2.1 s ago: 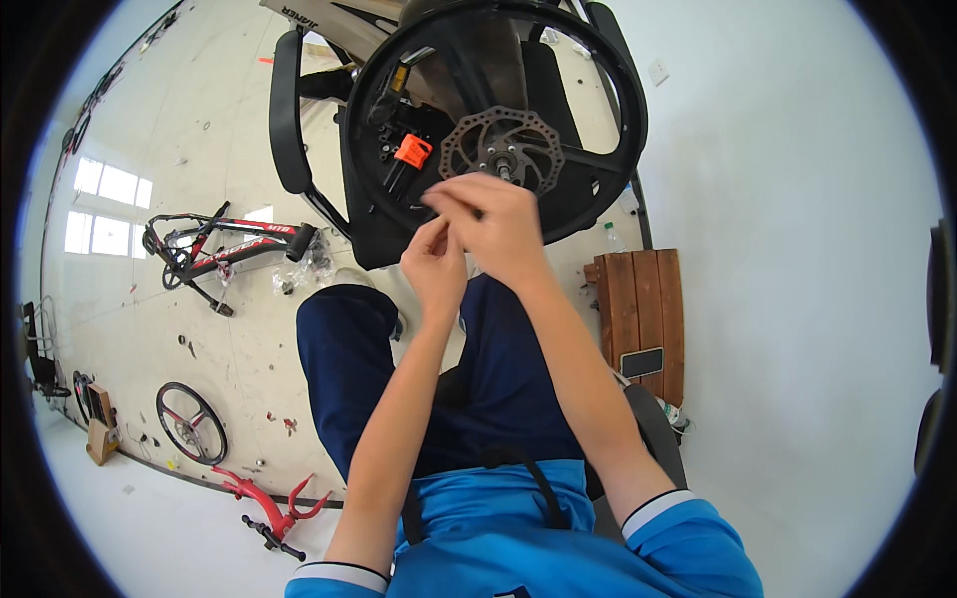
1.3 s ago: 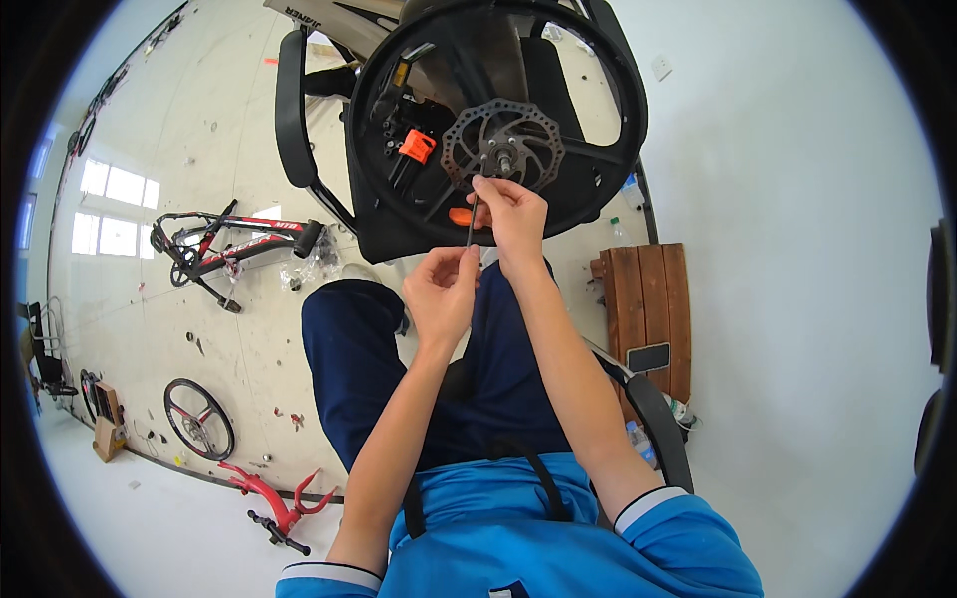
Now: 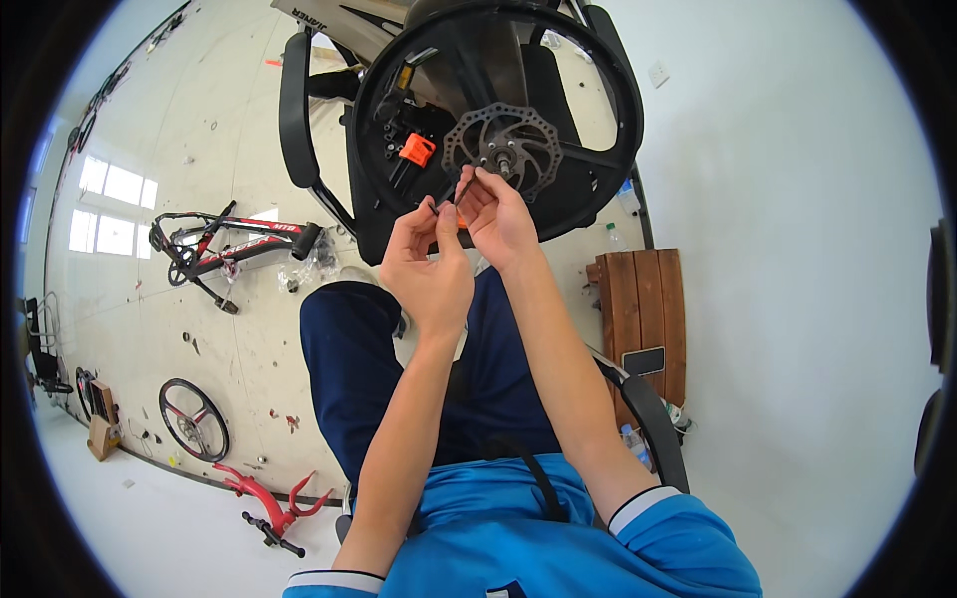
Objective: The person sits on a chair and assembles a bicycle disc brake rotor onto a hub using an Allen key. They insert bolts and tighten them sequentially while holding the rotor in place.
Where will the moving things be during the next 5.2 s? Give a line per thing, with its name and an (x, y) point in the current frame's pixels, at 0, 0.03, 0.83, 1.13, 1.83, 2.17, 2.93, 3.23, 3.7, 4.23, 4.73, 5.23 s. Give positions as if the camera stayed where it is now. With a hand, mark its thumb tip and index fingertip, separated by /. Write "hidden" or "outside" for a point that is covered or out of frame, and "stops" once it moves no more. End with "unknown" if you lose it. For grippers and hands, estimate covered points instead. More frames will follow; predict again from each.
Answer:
black L-shaped Allen key: (447, 194) (447, 196) (484, 190) (490, 171) (480, 210) (474, 205) (504, 210) (497, 209) (519, 208) (514, 202) (512, 198) (513, 170)
left hand: (449, 208)/(441, 204) (452, 209)/(444, 204) (484, 208)/(475, 198) (491, 217)/(506, 200) (466, 228)/(478, 215) (466, 212)/(458, 183) (488, 182)/(495, 158) (486, 179)/(494, 154) (510, 180)/(515, 151) (511, 183)/(514, 148) (511, 181)/(512, 151) (448, 228)/(442, 202)
right hand: (484, 169)/(470, 168) (485, 169)/(471, 168) (496, 156)/(478, 157) (502, 165)/(488, 166) (482, 233)/(465, 204) (481, 226)/(472, 198) (526, 261)/(509, 239) (507, 263)/(498, 238) (516, 254)/(512, 219) (510, 246)/(508, 210) (507, 226)/(514, 204) (518, 175)/(515, 165)

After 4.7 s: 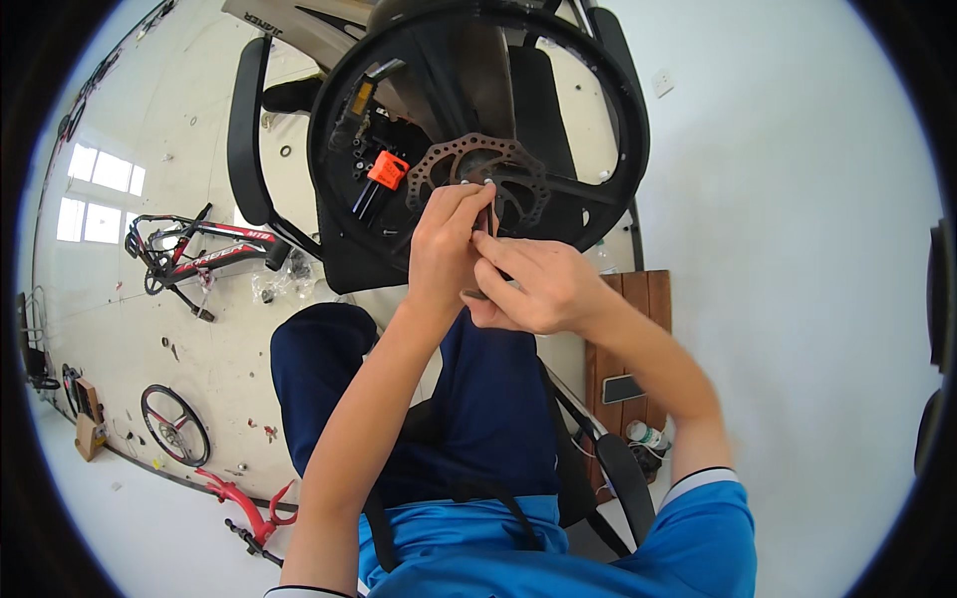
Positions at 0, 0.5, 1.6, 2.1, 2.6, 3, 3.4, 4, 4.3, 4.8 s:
black L-shaped Allen key: (487, 247) (490, 216) (438, 390) (423, 405) (422, 242) (423, 231) (448, 226) (438, 232) (435, 227) (429, 219)
left hand: (489, 220)/(491, 187) (416, 274)/(408, 245) (306, 447)/(306, 446) (409, 412)/(402, 399) (383, 267)/(383, 265) (395, 240)/(398, 241) (455, 248)/(464, 242) (427, 247)/(439, 259) (453, 248)/(468, 249) (413, 237)/(414, 257)
right hand: (479, 283)/(488, 259) (495, 225)/(492, 210) (462, 377)/(439, 385) (465, 374)/(447, 383) (462, 227)/(434, 238) (462, 205)/(437, 214) (448, 205)/(446, 218) (459, 198)/(446, 217) (459, 198)/(458, 212) (450, 190)/(434, 206)

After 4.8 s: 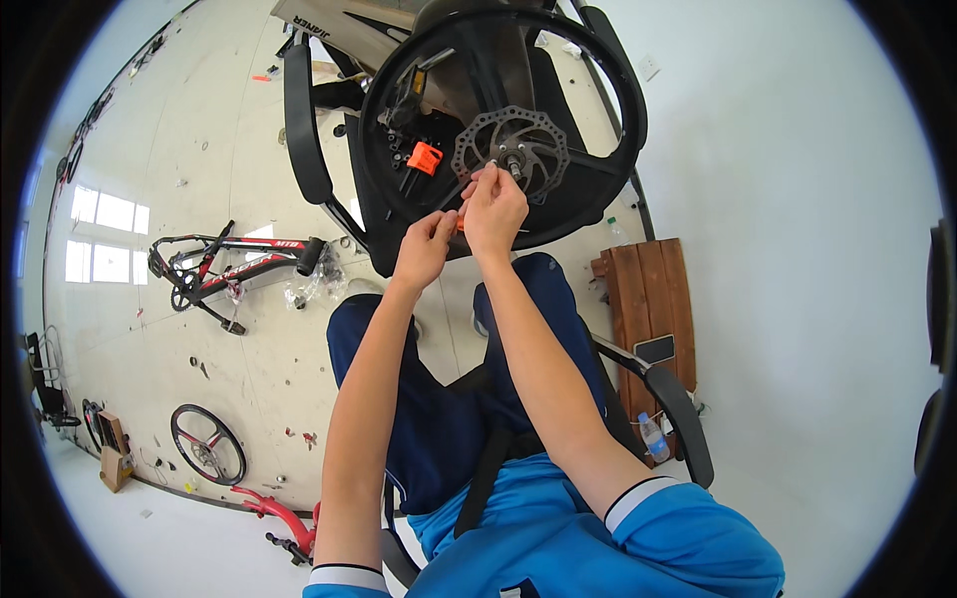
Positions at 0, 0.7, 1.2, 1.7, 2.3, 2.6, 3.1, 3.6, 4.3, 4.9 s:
black L-shaped Allen key: (468, 197) (467, 189) (466, 182) (460, 170) (461, 164) (462, 162) (463, 164) (468, 185) (485, 139) (482, 137)
left hand: (453, 216)/(456, 235) (514, 232)/(516, 227) (442, 193)/(431, 212) (429, 173)/(416, 189) (427, 168)/(415, 180) (428, 165)/(414, 174) (431, 169)/(418, 183) (448, 198)/(445, 218) (466, 128)/(440, 132) (460, 119)/(431, 123)
right hand: (487, 167)/(473, 184) (485, 184)/(486, 188) (498, 157)/(473, 164) (497, 153)/(470, 157) (498, 154)/(471, 153) (499, 151)/(472, 152) (499, 150)/(474, 152) (492, 161)/(470, 164) (524, 148)/(502, 147) (518, 143)/(495, 142)

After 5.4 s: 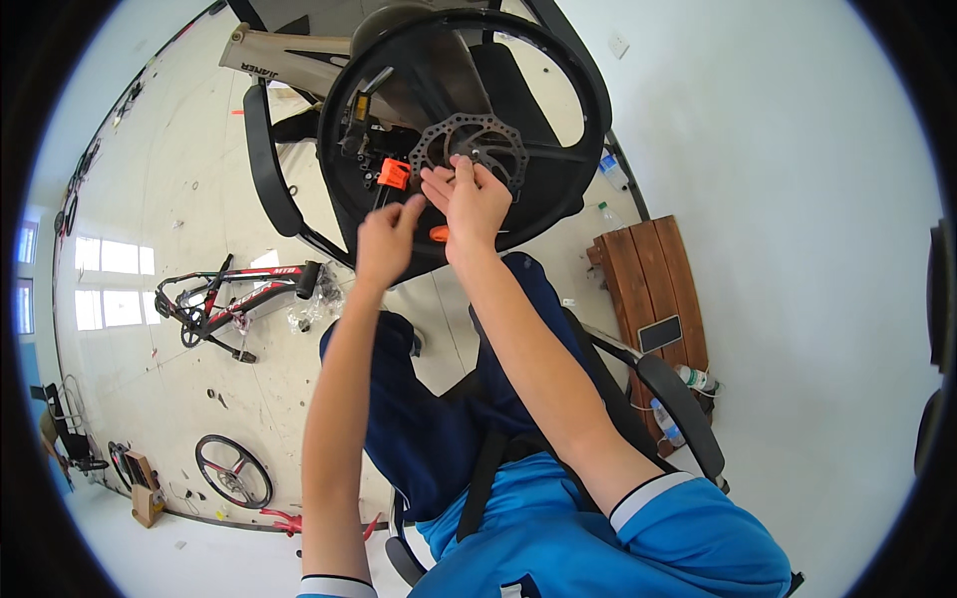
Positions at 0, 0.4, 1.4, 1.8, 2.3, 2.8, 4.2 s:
black L-shaped Allen key: (435, 182) (443, 194) (492, 164) (489, 162) (526, 132) (518, 152) (500, 214)
left hand: (417, 198)/(408, 223) (423, 210)/(424, 234) (472, 217)/(472, 214) (465, 170)/(465, 158) (467, 168)/(474, 157) (467, 169)/(472, 160) (481, 184)/(484, 165)
right hand: (464, 158)/(447, 161) (467, 165)/(450, 170) (498, 167)/(492, 180) (498, 160)/(491, 168) (535, 125)/(528, 115) (541, 140)/(535, 135) (492, 204)/(494, 190)

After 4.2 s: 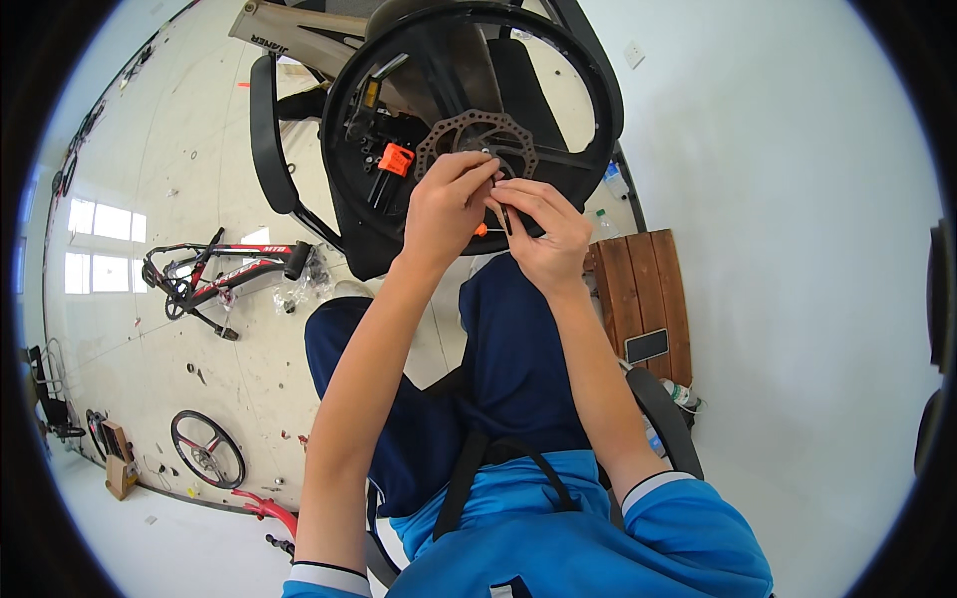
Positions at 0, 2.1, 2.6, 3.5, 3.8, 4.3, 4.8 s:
black L-shaped Allen key: (504, 212) (511, 216) (505, 203) (504, 210) (506, 190) (496, 198) (538, 204)
small rotor bolt: hidden hidden hidden hidden hidden (486, 158) (485, 177)
left hand: (487, 180)/(493, 160) (486, 187)/(500, 161) (483, 182)/(489, 158) (487, 179)/(494, 160) (488, 172)/(492, 157) (489, 166)/(483, 152) (481, 186)/(476, 177)
right hand: (497, 201)/(501, 187) (507, 204)/(498, 182) (500, 194)/(497, 177) (505, 199)/(492, 181) (501, 179)/(506, 162) (500, 196)/(482, 177) (519, 200)/(514, 184)

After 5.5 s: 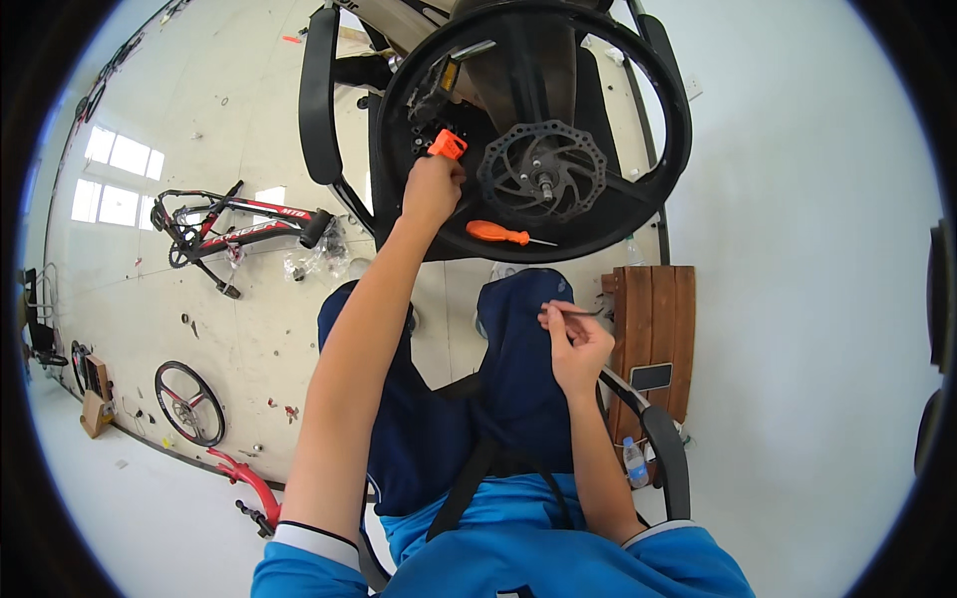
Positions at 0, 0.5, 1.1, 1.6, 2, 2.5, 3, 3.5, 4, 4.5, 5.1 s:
black L-shaped Allen key: (574, 312) (564, 303) (598, 228) (581, 222) (573, 243) (567, 225) (568, 214) (561, 242) (575, 231) (590, 215) (591, 226)
left hand: (456, 178)/(460, 173) (467, 161)/(472, 149) (535, 204)/(530, 185) (538, 186)/(536, 168) (548, 195)/(559, 173) (542, 192)/(552, 167) (541, 194)/(551, 174) (546, 206)/(557, 179) (547, 195)/(555, 180) (560, 195)/(559, 186) (545, 208)/(569, 188)
right hand: (551, 310)/(550, 303) (547, 302)/(546, 297) (578, 221)/(588, 205) (566, 210)/(572, 194) (551, 217)/(551, 197) (553, 204)/(561, 192) (555, 214)/(570, 193) (560, 226)/(555, 208) (558, 212)/(568, 202) (579, 228)/(590, 208) (594, 257)/(582, 217)

